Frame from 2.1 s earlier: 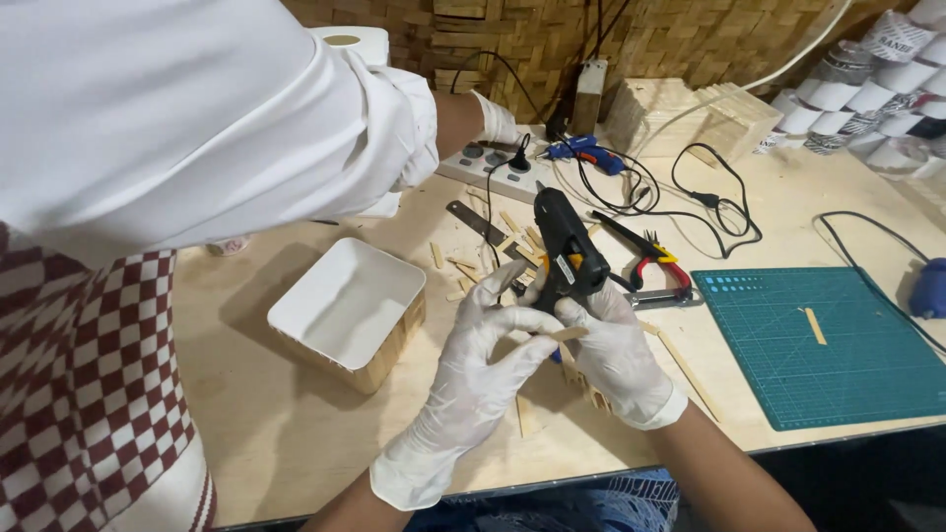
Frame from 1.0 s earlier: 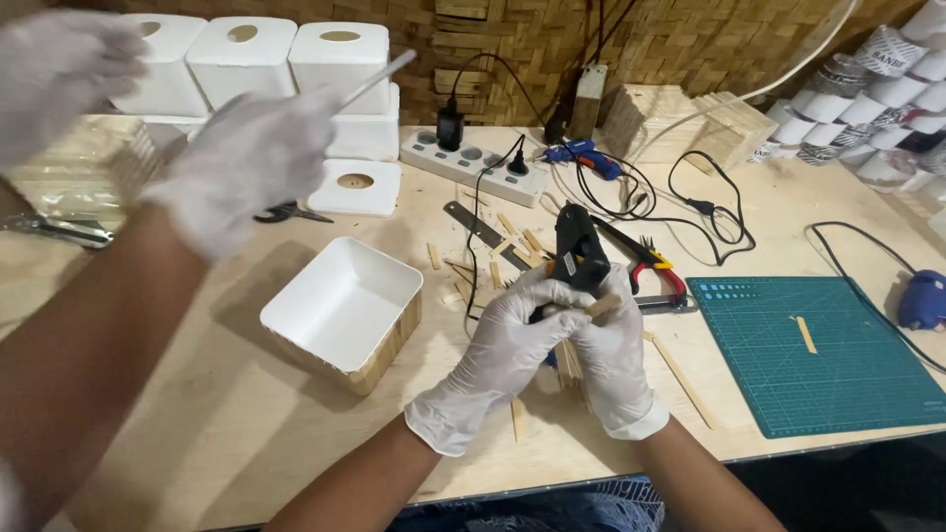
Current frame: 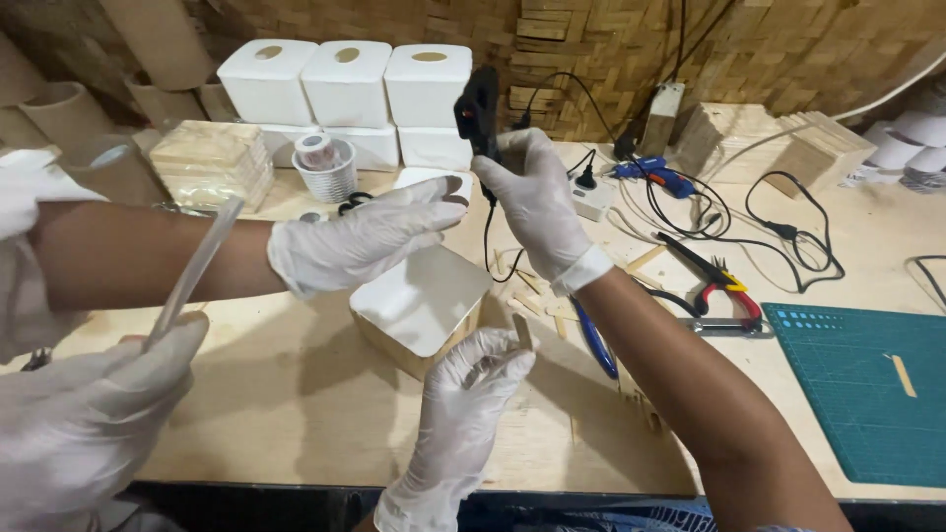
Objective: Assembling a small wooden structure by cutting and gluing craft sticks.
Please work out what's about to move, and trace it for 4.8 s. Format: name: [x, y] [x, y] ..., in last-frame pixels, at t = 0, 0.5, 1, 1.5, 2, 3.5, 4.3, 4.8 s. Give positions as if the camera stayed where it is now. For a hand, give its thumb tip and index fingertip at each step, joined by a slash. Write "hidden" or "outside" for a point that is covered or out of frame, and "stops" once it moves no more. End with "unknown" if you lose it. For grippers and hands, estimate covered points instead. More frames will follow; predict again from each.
black hot glue gun: [479, 112] [374, 72] [329, 30] [201, 78] stops
white plastic box partly clad in craft sticks: [423, 307] [423, 307] [423, 307] [423, 307] [423, 307] [441, 287] [513, 333] [513, 331]
single wooden craft stick: [522, 334] [467, 291] [453, 281] [479, 262] [567, 294] [620, 310] [542, 337] [538, 343]
left hand: [529, 361]/[518, 333] [477, 336]/[463, 321] [467, 320]/[457, 315] [488, 308]/[476, 300] [550, 314]/[547, 318] [469, 302]/[474, 295] [505, 356]/[518, 329] [507, 361]/[521, 337]
right hand: [477, 159]/[492, 151] [401, 105]/[409, 99] [383, 55]/[378, 42] [490, 297]/[481, 303] [581, 323]/[573, 340] [638, 337]/[631, 327] [587, 343]/[595, 325] [578, 351]/[590, 336]

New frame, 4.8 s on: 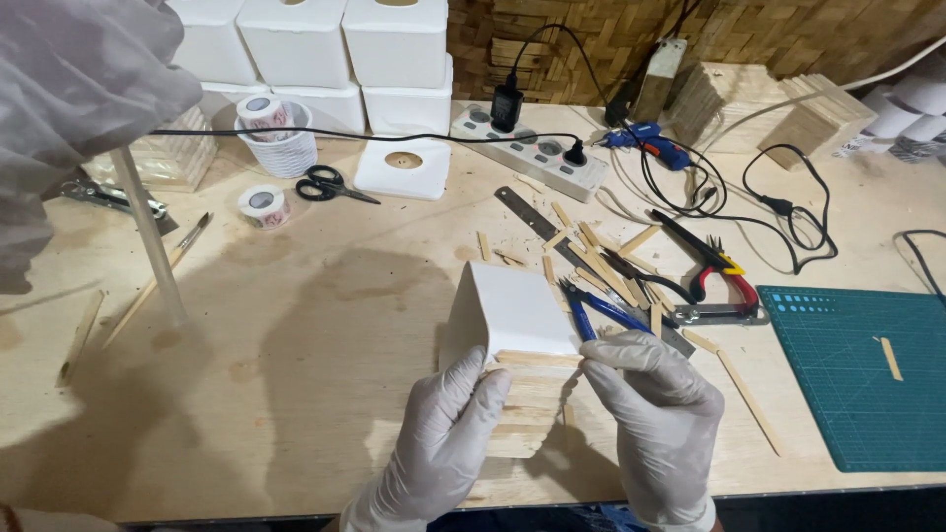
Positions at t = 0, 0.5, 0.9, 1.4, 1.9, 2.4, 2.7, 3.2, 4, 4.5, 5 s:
white plastic box partly clad in craft sticks: [510, 349] [501, 354] [499, 360] [498, 358] [496, 359] [500, 353] [500, 354] [493, 364] stops
single wooden craft stick: [538, 359] [537, 376] [534, 384] [527, 384] [524, 384] [518, 380] [522, 388] [526, 396] [513, 392] [512, 400] [513, 404]
left hand: [502, 382]/[517, 351] [511, 393]/[512, 373] [519, 397]/[517, 354] [505, 392]/[513, 357] [499, 389]/[514, 363] [490, 387]/[509, 361] [496, 391]/[515, 359] [497, 397]/[516, 370] [496, 392]/[511, 357] [498, 399]/[516, 380] [504, 407]/[514, 373]
right hand: [584, 369]/[599, 353] [579, 382]/[592, 383] [576, 392]/[586, 392] [564, 396]/[574, 398] [567, 393]/[574, 401] [572, 386]/[571, 360] [571, 397]/[581, 366] [573, 406]/[586, 375] [564, 407]/[574, 383] [563, 414]/[573, 393] [564, 422]/[576, 397]

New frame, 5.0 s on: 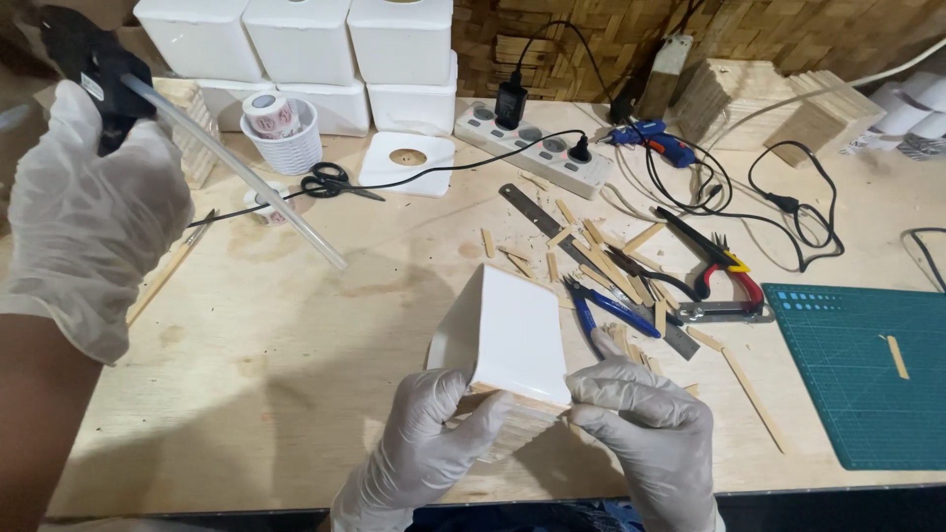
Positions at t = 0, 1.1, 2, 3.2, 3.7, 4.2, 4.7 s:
white plastic box partly clad in craft sticks: [500, 355] [451, 318] [445, 310] [464, 297] [456, 319] [451, 337] [444, 337]
single wooden craft stick: [517, 399] [518, 355] hidden hidden hidden hidden hidden
left hand: [509, 402]/[519, 369] [493, 346]/[490, 338] [534, 385]/[504, 335] [483, 373]/[475, 344] [420, 387]/[468, 373] [367, 383]/[414, 377] [462, 437]/[460, 394]
right hand: [569, 418]/[581, 393] [671, 364]/[652, 356] [654, 365]/[637, 357] [639, 422]/[677, 384] [686, 395]/[693, 372] [662, 396]/[682, 374] [668, 397]/[680, 372]

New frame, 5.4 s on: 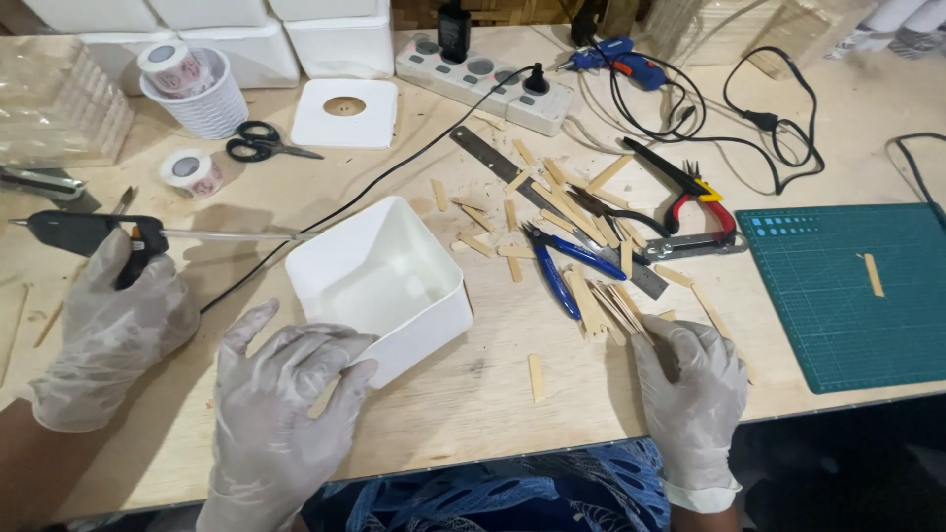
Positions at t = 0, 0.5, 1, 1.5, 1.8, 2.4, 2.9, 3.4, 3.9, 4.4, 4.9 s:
white plastic box partly clad in craft sticks: [380, 293] [416, 280] [411, 286] [404, 284] [409, 278] [412, 277] [412, 277] [412, 277] [417, 269] [432, 274] [441, 263]
small bunch of cut craft sticks: [627, 312] [627, 312] [627, 312] [595, 325] [601, 318] [507, 411] [509, 387] [460, 388] [458, 375] [399, 372] [389, 356]
left hand: [363, 355]/[367, 359] [404, 356]/[415, 343] [322, 348]/[340, 324] [369, 355]/[367, 331] [392, 360]/[388, 335] [510, 418]/[504, 402] [506, 406]/[505, 381] [480, 405]/[474, 377] [418, 336]/[409, 333] [433, 302]/[435, 308] [409, 316]/[441, 300]
right hand: [638, 340]/[649, 318] [648, 335]/[658, 331] [648, 330]/[651, 323] [641, 321]/[642, 312] [636, 319]/[638, 301] [561, 387]/[526, 387] [510, 404]/[525, 377] [506, 370]/[503, 364] [505, 363]/[512, 357] [453, 366]/[472, 355] [443, 344]/[455, 335]

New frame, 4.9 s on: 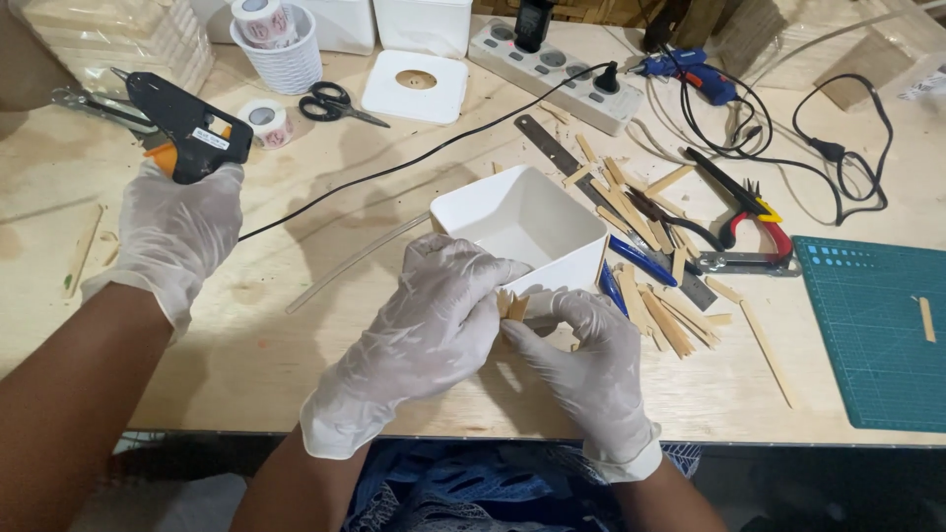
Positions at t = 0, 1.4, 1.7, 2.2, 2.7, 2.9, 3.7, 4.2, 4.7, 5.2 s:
small bunch of cut craft sticks: [513, 307] [516, 291] [515, 292] [521, 297] [562, 305] [556, 316] [541, 278] [576, 288] [551, 281] [536, 279]
left hand: [485, 287]/[522, 275] [525, 295]/[535, 266] [530, 290]/[539, 257] [525, 297]/[538, 264] [519, 294]/[532, 263] [519, 293]/[532, 265] [523, 299]/[521, 272] [492, 310]/[501, 292] [546, 264]/[526, 280] [538, 263]/[541, 254]
right hand: [506, 322]/[518, 314] [509, 304]/[527, 298] [504, 308]/[534, 296] [515, 307]/[537, 303] [554, 317]/[563, 308] [577, 306]/[564, 299] [520, 292]/[532, 269] [562, 285]/[563, 267] [540, 290]/[565, 242] [530, 275]/[547, 256]

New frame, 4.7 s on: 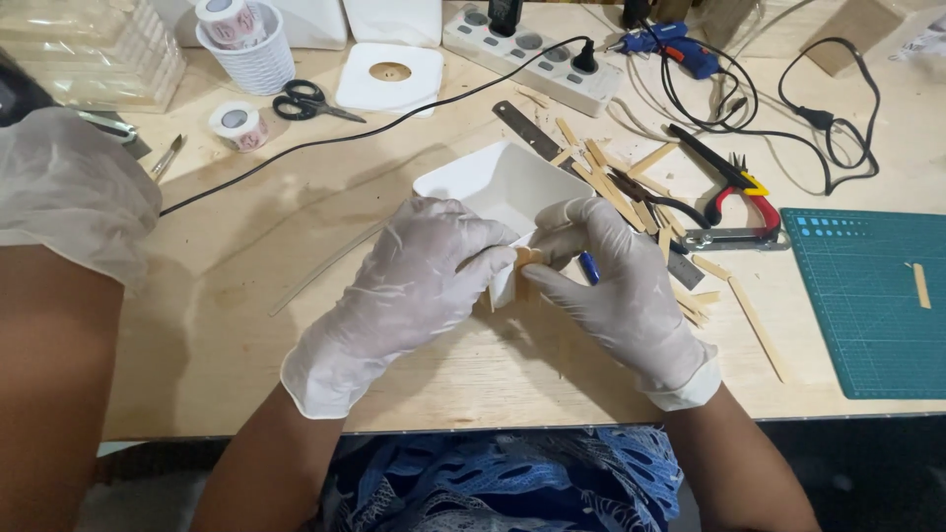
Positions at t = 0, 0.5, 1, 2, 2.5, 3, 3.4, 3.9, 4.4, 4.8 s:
small bunch of cut craft sticks: [525, 266] [509, 265] [494, 269] [492, 273] [485, 268] [486, 291] [500, 260] [510, 272] [532, 274] [679, 258]
left hand: [514, 249]/[496, 266] [509, 248]/[513, 240] [497, 259]/[502, 269] [495, 270]/[502, 249] [496, 266]/[498, 250] [482, 263]/[485, 252] [487, 254]/[488, 239] [497, 268]/[497, 245] [494, 280]/[489, 250] [486, 269]/[484, 256]
right hand: [513, 276]/[535, 225] [502, 261]/[518, 241] [497, 264]/[508, 243] [499, 265]/[505, 247] [491, 258]/[499, 243] [493, 309]/[495, 309] [487, 288]/[503, 278] [499, 290]/[517, 287] [537, 289]/[550, 281] [679, 285]/[668, 263]

